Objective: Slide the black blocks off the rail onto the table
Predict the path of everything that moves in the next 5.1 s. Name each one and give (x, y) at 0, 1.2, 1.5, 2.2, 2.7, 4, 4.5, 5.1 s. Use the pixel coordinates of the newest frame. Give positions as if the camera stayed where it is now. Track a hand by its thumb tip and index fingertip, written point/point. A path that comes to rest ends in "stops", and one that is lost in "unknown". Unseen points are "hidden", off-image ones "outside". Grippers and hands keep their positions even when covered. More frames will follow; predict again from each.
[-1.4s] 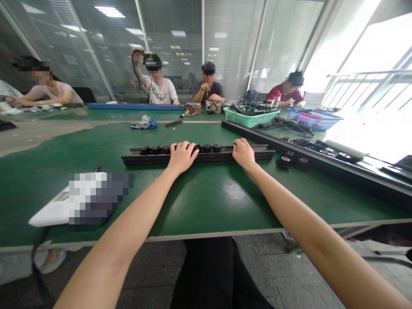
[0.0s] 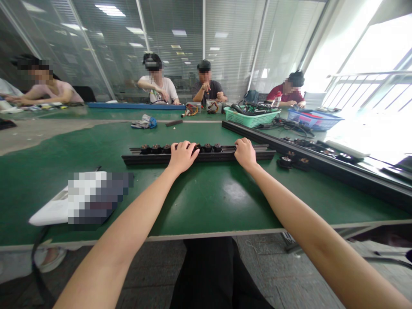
right hand: (240, 147)/(233, 147) (240, 147)/(234, 146) (240, 147)/(234, 146) (243, 149)/(236, 146) (243, 148)/(236, 146) (245, 148)/(239, 146) (246, 149)/(240, 147) (248, 148)/(242, 146)

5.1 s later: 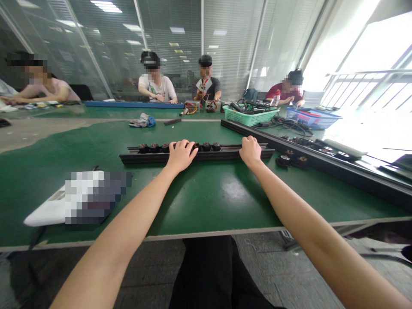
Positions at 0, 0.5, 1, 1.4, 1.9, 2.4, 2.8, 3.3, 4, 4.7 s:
black socket block: (244, 145) (249, 145) (251, 146) (252, 146) (252, 145) (252, 146) (252, 146) (253, 146) stops
right hand: (247, 147)/(241, 145) (244, 145)/(240, 144) (245, 145)/(246, 140) (247, 144)/(244, 143) (248, 144)/(243, 144) (248, 144)/(243, 144) (248, 144)/(243, 144) (249, 144)/(245, 144) (250, 145)/(247, 143) (252, 144)/(249, 143)

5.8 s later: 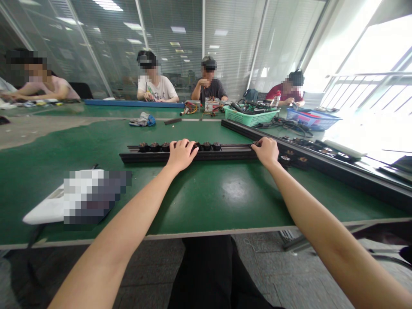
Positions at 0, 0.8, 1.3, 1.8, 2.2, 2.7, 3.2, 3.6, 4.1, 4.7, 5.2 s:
right hand: (253, 144)/(256, 145) (253, 146)/(259, 146) (255, 145)/(260, 146) (256, 145)/(262, 146) (256, 145)/(262, 145) (257, 145)/(264, 145) (256, 143)/(265, 145) (257, 143)/(265, 145) (257, 142)/(264, 146) (259, 144)/(266, 146) (261, 144)/(268, 145)

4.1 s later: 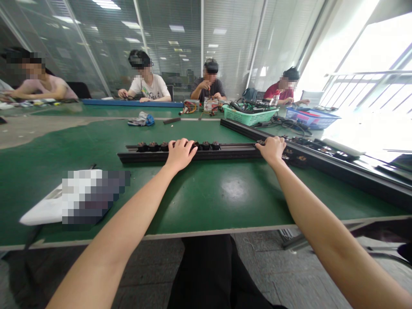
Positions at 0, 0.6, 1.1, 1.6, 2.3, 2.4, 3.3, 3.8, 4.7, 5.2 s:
black socket block: (263, 143) (264, 143) (265, 144) (266, 144) (268, 144) (268, 144) (275, 145) (278, 146) (286, 149) (289, 157)
right hand: (256, 141)/(263, 145) (258, 143)/(265, 145) (259, 143)/(267, 144) (261, 144)/(268, 144) (263, 144)/(271, 145) (264, 144)/(271, 145) (269, 144)/(277, 145) (271, 143)/(279, 145) (276, 145)/(285, 144) unknown

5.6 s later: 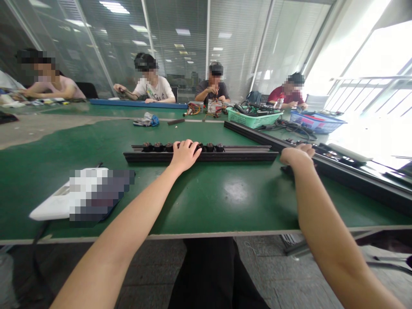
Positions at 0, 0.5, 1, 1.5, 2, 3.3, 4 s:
black socket block: (298, 168) (303, 180) stops

